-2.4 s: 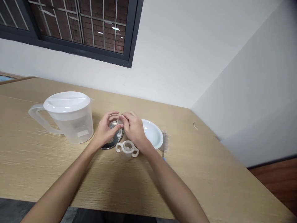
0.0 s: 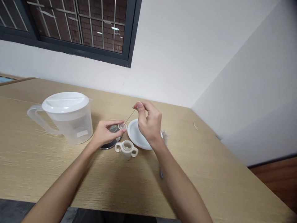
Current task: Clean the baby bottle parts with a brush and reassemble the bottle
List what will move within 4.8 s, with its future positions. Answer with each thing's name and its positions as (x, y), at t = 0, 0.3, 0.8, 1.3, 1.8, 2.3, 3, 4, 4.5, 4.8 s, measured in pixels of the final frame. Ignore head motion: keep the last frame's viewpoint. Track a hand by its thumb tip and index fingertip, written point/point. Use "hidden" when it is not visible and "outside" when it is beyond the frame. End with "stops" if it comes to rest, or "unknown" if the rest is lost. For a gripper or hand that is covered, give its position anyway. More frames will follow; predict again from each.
clear silicone bottle nipple: (123, 127) (122, 127) (119, 122) (123, 125) (122, 125) (122, 124) (122, 123) (118, 120) (119, 120) (121, 122)
thin wire straw brush: (130, 116) (131, 115) (129, 114) (129, 115) (129, 115) (128, 116) (125, 117) hidden hidden (123, 117)
left hand: (125, 131)/(124, 121) (126, 132)/(124, 121) (124, 127)/(118, 117) (126, 130)/(122, 121) (126, 130)/(122, 121) (126, 130)/(122, 120) (126, 129)/(121, 119) (122, 124)/(117, 114) (122, 125)/(118, 116) (124, 127)/(118, 122)
right hand: (140, 103)/(134, 109) (143, 102)/(136, 107) (141, 103)/(135, 108) (141, 103)/(134, 108) (140, 102)/(133, 108) (137, 104)/(131, 110) (129, 107)/(125, 113) (120, 115)/(117, 119) (122, 114)/(119, 119) (124, 112)/(121, 117)

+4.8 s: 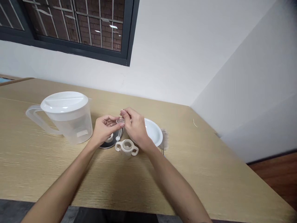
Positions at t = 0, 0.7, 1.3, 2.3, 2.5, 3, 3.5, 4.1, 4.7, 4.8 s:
right hand: (124, 111)/(120, 116) (129, 109)/(125, 109) (131, 108)/(127, 108) (127, 108)/(123, 112) (126, 108)/(123, 113) (126, 108)/(123, 114) (120, 114)/(117, 118) (128, 109)/(124, 113) (127, 109)/(123, 114) (126, 110)/(122, 115)

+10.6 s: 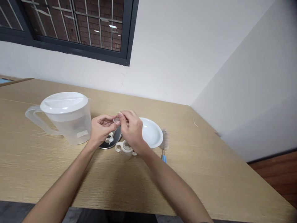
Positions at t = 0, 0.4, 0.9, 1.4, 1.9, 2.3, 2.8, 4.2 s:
clear silicone bottle nipple: (116, 120) (119, 125) (120, 127) (119, 126) (114, 126) stops
thin wire straw brush: hidden (124, 118) (128, 116) (152, 105) (155, 104) stops
left hand: (119, 124)/(115, 120) (122, 129)/(117, 124) (122, 131)/(119, 125) (122, 130)/(119, 118) (119, 129)/(116, 119) (120, 123)/(115, 119) (117, 124)/(113, 116) (113, 118)/(108, 128)
right hand: (121, 114)/(117, 117) (129, 109)/(125, 114) (138, 106)/(132, 110) (182, 90)/(170, 95) (190, 89)/(176, 94) (187, 88)/(175, 95) (188, 88)/(176, 95) (184, 88)/(173, 91)

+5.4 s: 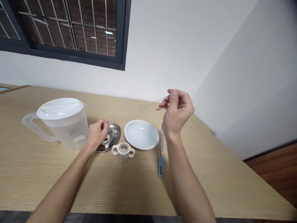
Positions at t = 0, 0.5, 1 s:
thin wire straw brush: (153, 103) (154, 110) (149, 137)
right hand: (176, 90)/(169, 93) (178, 100)/(173, 102) (159, 140)/(159, 139)

